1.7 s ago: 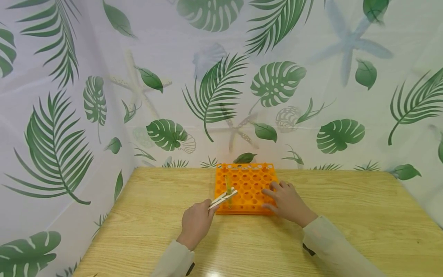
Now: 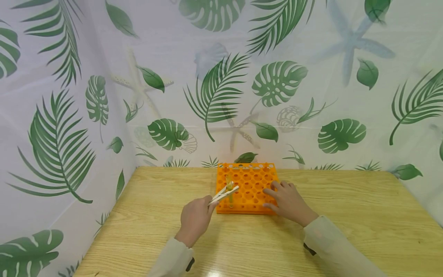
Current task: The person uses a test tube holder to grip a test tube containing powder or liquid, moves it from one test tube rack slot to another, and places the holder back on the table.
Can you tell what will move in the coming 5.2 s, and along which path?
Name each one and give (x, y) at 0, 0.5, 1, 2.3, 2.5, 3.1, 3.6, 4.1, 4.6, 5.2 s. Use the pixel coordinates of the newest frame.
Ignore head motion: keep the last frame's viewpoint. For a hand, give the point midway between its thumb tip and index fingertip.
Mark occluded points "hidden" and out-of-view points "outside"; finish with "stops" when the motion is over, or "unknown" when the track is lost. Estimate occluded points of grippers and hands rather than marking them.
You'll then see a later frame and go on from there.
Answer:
white test tube holder clamp: (217, 199) (217, 194) (216, 191) (214, 183) (211, 181) (200, 183) (188, 190) (180, 194) (177, 196) (176, 198)
left hand: (223, 201) (221, 198) (221, 195) (219, 188) (216, 188) (207, 189) (196, 194) (190, 196) stops

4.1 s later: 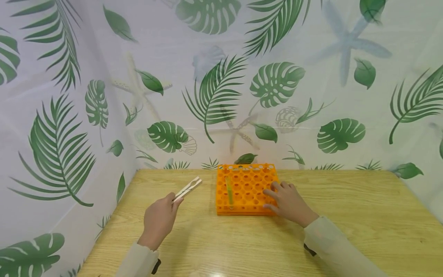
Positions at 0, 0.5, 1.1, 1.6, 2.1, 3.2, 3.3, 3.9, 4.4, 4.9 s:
white test tube holder clamp: (180, 196) (177, 198) (176, 200) (177, 201) (177, 202) (177, 206) (178, 207) (178, 210) (179, 213) (178, 214)
left hand: (189, 198) (187, 200) (188, 199) (188, 195) (190, 197) (189, 201) (189, 202) (190, 205) (190, 207) (190, 209)

